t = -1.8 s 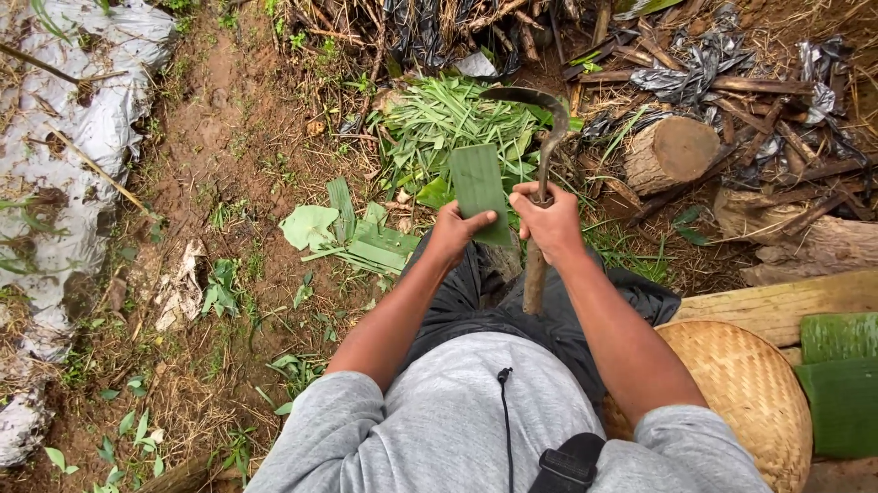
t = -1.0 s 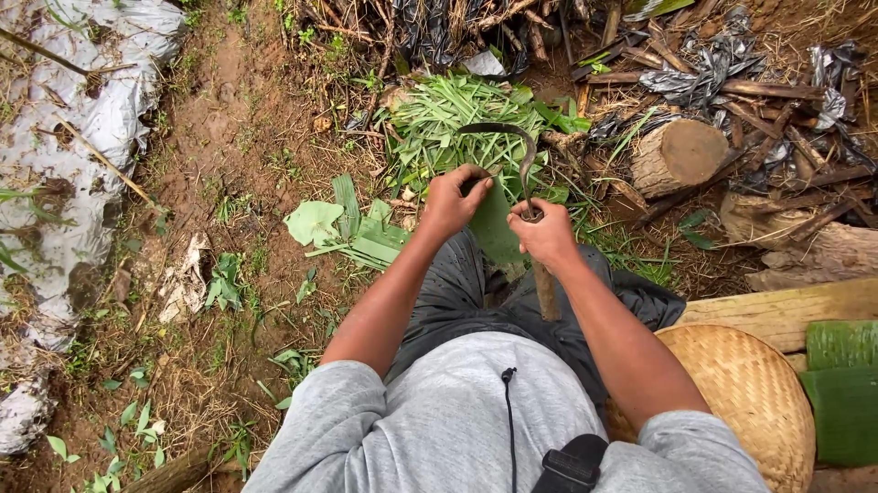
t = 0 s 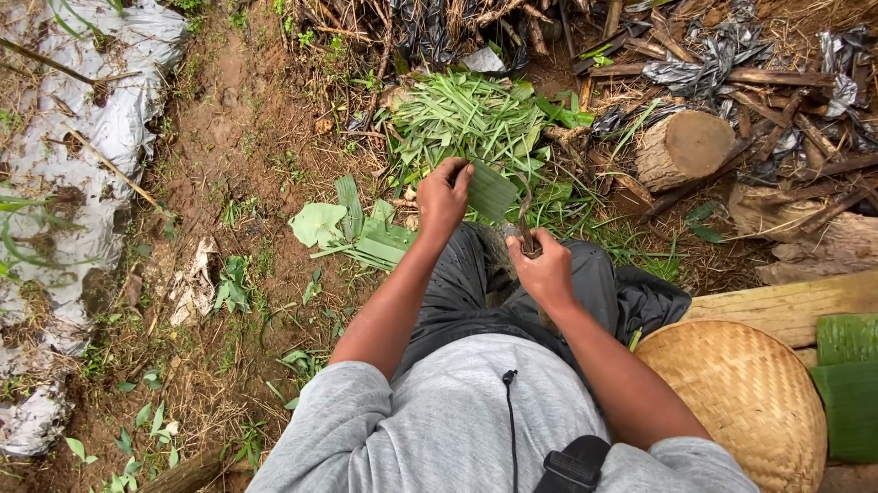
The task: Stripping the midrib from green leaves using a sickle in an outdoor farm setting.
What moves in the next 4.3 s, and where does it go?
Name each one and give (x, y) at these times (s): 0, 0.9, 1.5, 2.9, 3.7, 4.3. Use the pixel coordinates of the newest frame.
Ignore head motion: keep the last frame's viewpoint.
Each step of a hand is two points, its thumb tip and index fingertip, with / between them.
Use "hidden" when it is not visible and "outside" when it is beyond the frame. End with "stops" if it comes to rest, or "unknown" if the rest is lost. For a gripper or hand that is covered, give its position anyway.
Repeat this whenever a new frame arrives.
curved sickle with wooden handle: (525, 236) (518, 236) (517, 238) (519, 230) (543, 200) (567, 193)
rectangular green banana leaf piece: (488, 192) (490, 195) (495, 198) (494, 192) (499, 226) (482, 206)
left hand: (473, 174)/(472, 169) (470, 170)/(470, 173) (471, 171)/(472, 170) (476, 167)/(476, 169) (502, 200)/(495, 168) (482, 188)/(473, 180)
right hand: (510, 240)/(519, 244) (509, 242)/(519, 246) (508, 243)/(518, 244) (505, 244)/(517, 244) (520, 211)/(519, 209) (541, 202)/(540, 201)

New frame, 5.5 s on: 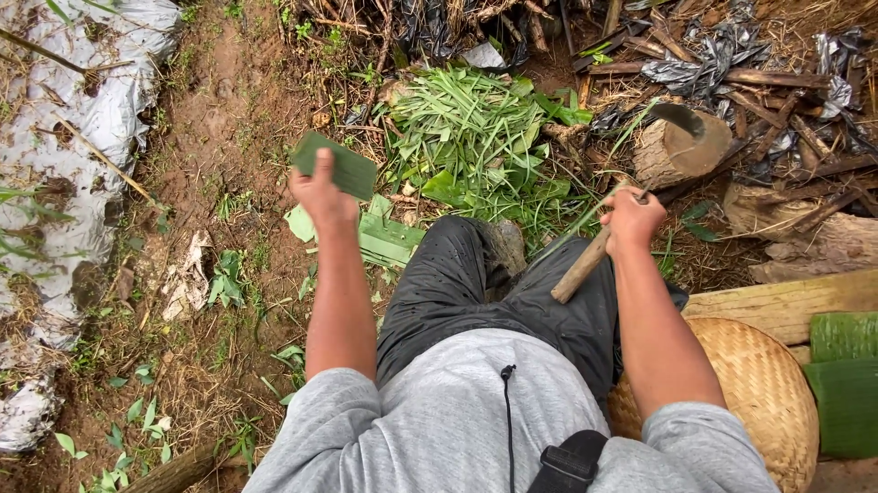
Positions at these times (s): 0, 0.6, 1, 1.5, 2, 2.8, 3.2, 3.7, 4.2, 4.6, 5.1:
curved sickle with wooden handle: (637, 199) (545, 196) (541, 202) (539, 217) (520, 231) (515, 232) (515, 232) (513, 232) (510, 232) (507, 233) (523, 228)
rectangular green banana leaf piece: (338, 166) (498, 213) (502, 219) (500, 217) (499, 203) stops
left hand: (324, 149)/(310, 154) (505, 196)/(492, 186) (502, 191)/(494, 178) (491, 189)/(488, 186) (481, 172)/(478, 175) (473, 166)/(473, 172) (474, 166)/(475, 172) (476, 168)/(473, 171) (473, 168)/(470, 172) (472, 173)/(470, 176) (477, 167)/(476, 170)
right hand: (619, 195)/(625, 190) (517, 208)/(518, 199) (520, 211)/(523, 206) (525, 219)/(528, 219) (507, 235)/(516, 238) (506, 236)/(516, 239) (505, 236)/(516, 236) (504, 237)/(513, 240) (505, 236)/(512, 239) (497, 239)/(508, 240) (508, 235)/(517, 235)

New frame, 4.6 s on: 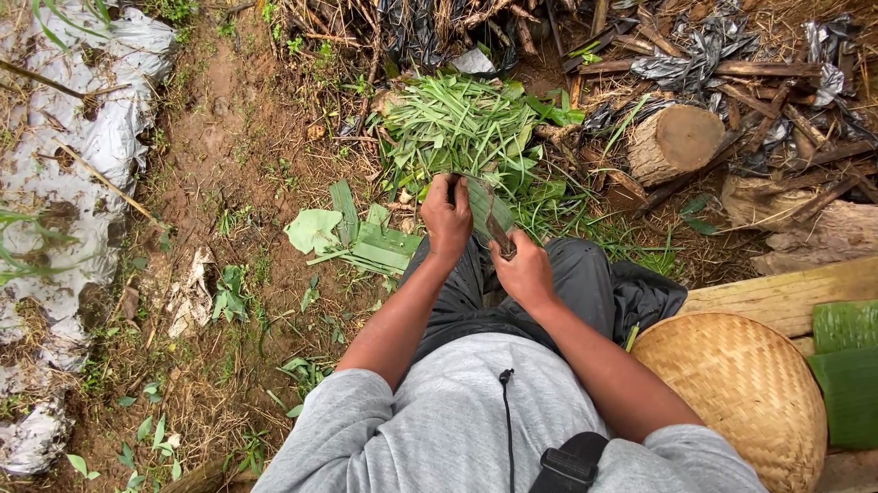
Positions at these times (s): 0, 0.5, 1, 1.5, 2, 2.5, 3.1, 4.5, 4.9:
curved sickle with wooden handle: (501, 238) (516, 233) (534, 202) (537, 198) (557, 192) (531, 204) (538, 198) (531, 195) (526, 202)
rectangular green banana leaf piece: (486, 208) (487, 207) (493, 228) (493, 234) (477, 212) (478, 208) (478, 203) (488, 207) (491, 215)
left hand: (463, 181)/(460, 185) (466, 175)/(466, 177) (491, 194)/(491, 190) (493, 211)/(484, 187) (477, 190)/(469, 188) (480, 185)/(470, 180) (501, 209)/(492, 201) (514, 214)/(504, 207) (485, 192)/(474, 172)
right hand: (491, 245)/(502, 246) (501, 241)/(511, 240) (509, 210)/(510, 204) (509, 208)/(509, 204) (532, 201)/(533, 199) (506, 214)/(508, 216) (515, 207)/(516, 207) (508, 208)/(510, 200) (506, 217)/(509, 209)

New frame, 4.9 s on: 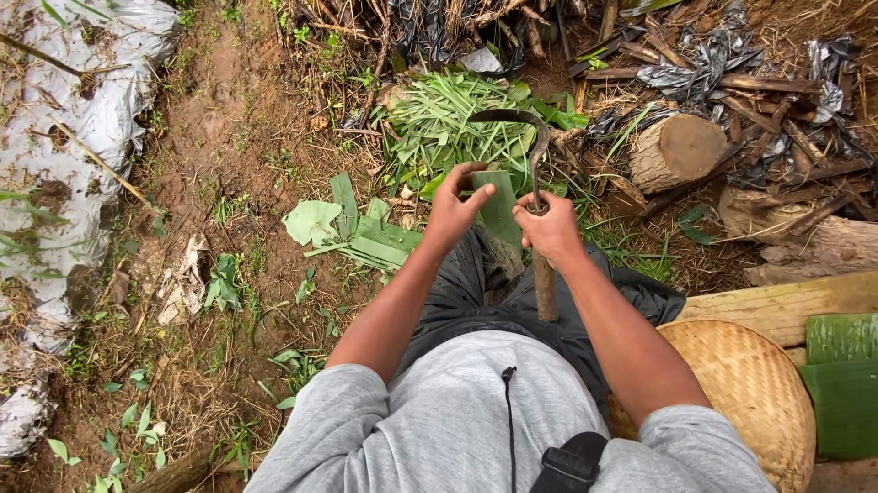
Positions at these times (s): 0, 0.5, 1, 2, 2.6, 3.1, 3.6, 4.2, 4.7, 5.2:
curved sickle with wooden handle: (535, 200) (529, 210) (515, 232) (509, 233) (506, 233) (505, 233) (504, 233) (508, 226) (539, 197) (539, 196)
rectangular green banana leaf piece: (499, 211) (498, 226) (493, 205) (492, 197) (491, 195) (489, 195) (489, 196) (491, 189) (500, 210) (499, 214)
left hand: (494, 188)/(484, 167) (490, 191)/(487, 187) (472, 177)/(473, 177) (469, 171)/(470, 173) (466, 171)/(467, 173) (468, 173)/(466, 175) (470, 174)/(468, 177) (468, 164)/(468, 168) (490, 186)/(488, 184) (503, 200)/(491, 170)
right hand: (514, 214)/(517, 206) (509, 221)/(511, 218) (501, 238)/(511, 242) (498, 240)/(507, 241) (496, 241)/(508, 240) (499, 240)/(508, 239) (492, 242)/(503, 241) (500, 239)/(509, 238) (518, 206)/(520, 201) (516, 204)/(515, 203)

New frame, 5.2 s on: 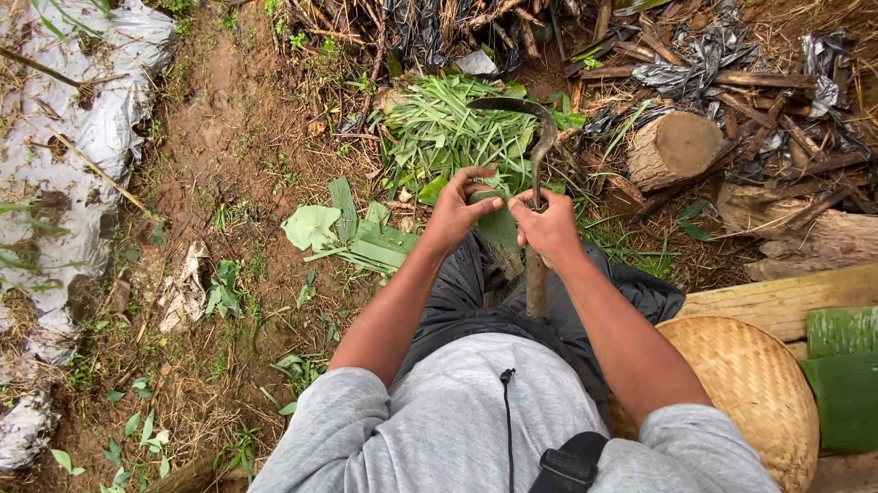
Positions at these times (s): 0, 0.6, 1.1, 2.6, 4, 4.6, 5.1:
curved sickle with wooden handle: (536, 197) (551, 188) (561, 182) (553, 193) (533, 199) (512, 231) (525, 263)
rectangular green banana leaf piece: (497, 216) (501, 219) (504, 221) (460, 177) (497, 207) (484, 238) (477, 244)
left hand: (500, 202)/(488, 172) (465, 178)/(470, 161) (515, 271)/(513, 205) (467, 171)/(465, 168) (516, 227)/(509, 220) (478, 214)/(477, 208) (458, 215)/(459, 215)
right hand: (514, 205)/(512, 205) (530, 199)/(526, 196) (533, 186)/(532, 187) (532, 199)/(532, 202) (510, 210)/(514, 205) (496, 241)/(498, 235) (504, 261)/(516, 265)

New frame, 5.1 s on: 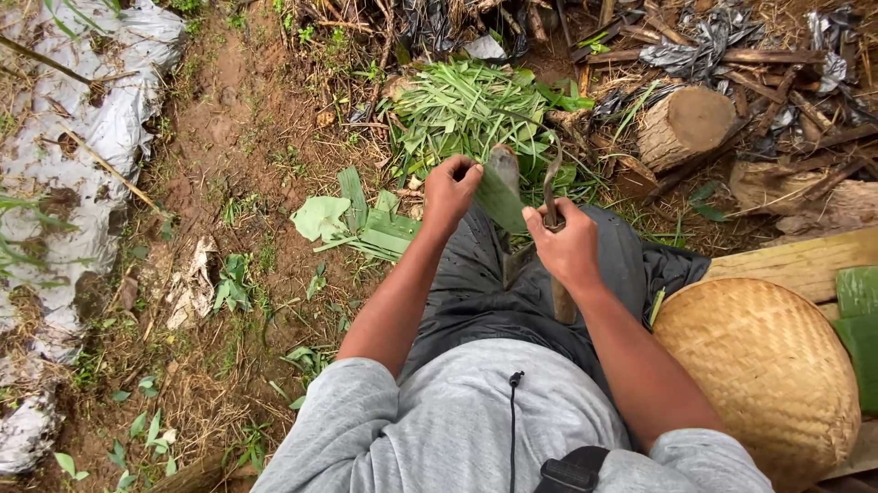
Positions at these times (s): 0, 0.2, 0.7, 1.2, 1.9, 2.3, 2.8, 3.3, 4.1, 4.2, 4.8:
curved sickle with wooden handle: (551, 214) (550, 222) (532, 234) (530, 227) (525, 213) (521, 208) (523, 206) (524, 207) (522, 206) (521, 206) (561, 166)
rectangular green banana leaf piece: (501, 199) (499, 204) (499, 199) (506, 189) (508, 173) (504, 167) (507, 162) (509, 163) (507, 165) (506, 164) (512, 180)
left hand: (480, 171)/(480, 172) (479, 171)/(479, 172) (478, 166)/(477, 169) (485, 155)/(482, 160) (482, 140)/(480, 143) (478, 135)/(477, 138) (481, 138)/(481, 137) (484, 138)/(484, 139) (487, 145)/(486, 149) (489, 143)/(486, 148) (498, 147)/(498, 145)
right hand: (530, 211)/(541, 218) (527, 221)/(540, 228) (517, 237)/(530, 244) (519, 233)/(530, 239) (514, 220)/(526, 225) (513, 216)/(524, 222) (513, 215)/(526, 221) (515, 215)/(528, 220) (510, 215)/(525, 220) (513, 213)/(524, 219) (534, 170)/(539, 169)

